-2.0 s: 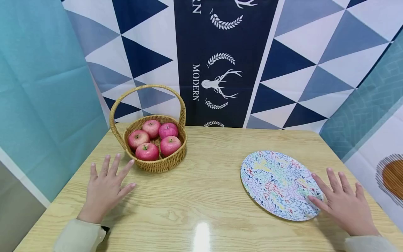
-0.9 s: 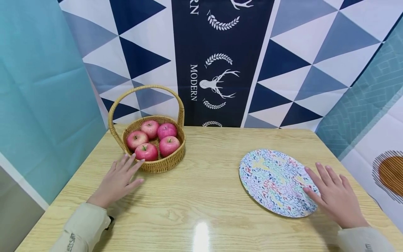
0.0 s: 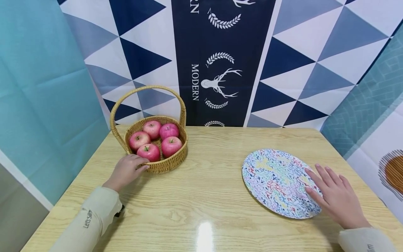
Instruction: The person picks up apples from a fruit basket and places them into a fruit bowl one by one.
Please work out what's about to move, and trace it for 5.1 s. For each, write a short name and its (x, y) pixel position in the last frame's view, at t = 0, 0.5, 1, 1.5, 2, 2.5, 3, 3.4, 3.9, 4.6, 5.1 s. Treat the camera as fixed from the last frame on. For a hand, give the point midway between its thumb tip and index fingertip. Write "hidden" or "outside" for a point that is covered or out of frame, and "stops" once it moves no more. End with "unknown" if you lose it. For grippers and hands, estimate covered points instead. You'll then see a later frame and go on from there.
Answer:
wicker basket with handle: (154, 141) (158, 143) (170, 149) (184, 156) (198, 162) stops
red apple: (171, 146) (171, 146) (171, 146) (171, 146) (171, 146) (171, 146) (171, 146) (171, 146) (171, 146) (171, 146) (215, 169)
left hand: (155, 166) (160, 169) (174, 176) (187, 186) (205, 195) (205, 200) (201, 208) (199, 209) (200, 215) (200, 206) (200, 207)
right hand: (312, 177) (311, 177) (296, 175) (271, 165) (255, 166) (239, 162) (230, 157) (222, 158) (218, 160) (216, 162) (216, 165)

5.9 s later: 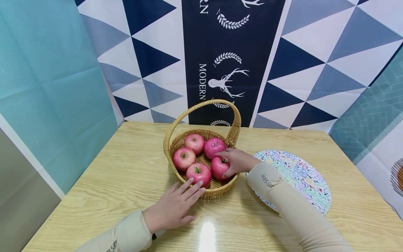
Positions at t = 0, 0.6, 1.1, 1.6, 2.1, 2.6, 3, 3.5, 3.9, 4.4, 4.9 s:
red apple: (222, 168) (221, 168) (220, 168) (220, 168) (220, 166) (218, 164) (218, 162) (217, 162) (224, 161) (233, 157) (252, 155)
right hand: (224, 167) (223, 167) (221, 169) (224, 168) (223, 165) (221, 162) (220, 161) (220, 162) (227, 160) (236, 157) (255, 157)

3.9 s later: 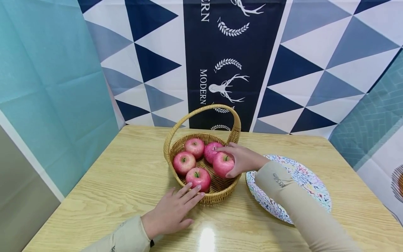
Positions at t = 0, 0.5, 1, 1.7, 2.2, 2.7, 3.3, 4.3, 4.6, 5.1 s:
red apple: (224, 165) (233, 161) (252, 159) (266, 159) (269, 159) (276, 157) (292, 160) (310, 171) stops
right hand: (227, 164) (236, 161) (255, 161) (269, 159) (274, 158) (281, 156) (296, 157) (314, 168) stops

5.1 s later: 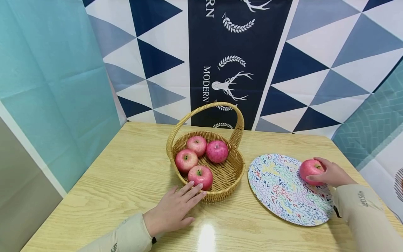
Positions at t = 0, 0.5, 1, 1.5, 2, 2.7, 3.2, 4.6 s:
right hand: (318, 169) (316, 170) (309, 157) (287, 151) (271, 152) (254, 153) (237, 160) (211, 170)

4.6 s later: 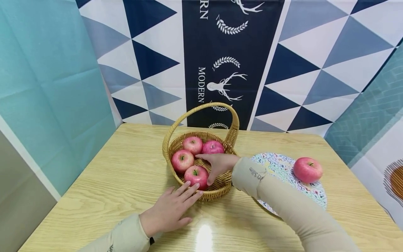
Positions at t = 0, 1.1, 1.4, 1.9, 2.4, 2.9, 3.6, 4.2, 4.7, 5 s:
red apple: (196, 178) (196, 178) (196, 178) (196, 179) (196, 178) (195, 179) (196, 178) (197, 176) (197, 172) (197, 170)
right hand: (208, 170) (206, 174) (203, 177) (200, 178) (199, 181) (199, 183) (200, 182) (200, 181) (199, 174) (200, 172)

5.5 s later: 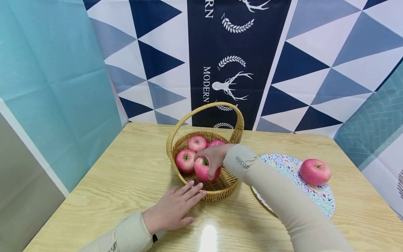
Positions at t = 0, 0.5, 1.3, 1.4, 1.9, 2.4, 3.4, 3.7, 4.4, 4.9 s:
red apple: (207, 169) (210, 171) (220, 164) (221, 163) (228, 165) (232, 163) (259, 157) (266, 152) (273, 152) (276, 146)
right hand: (209, 171) (212, 173) (223, 165) (225, 166) (231, 167) (235, 165) (262, 160) (269, 154) (277, 154) (279, 148)

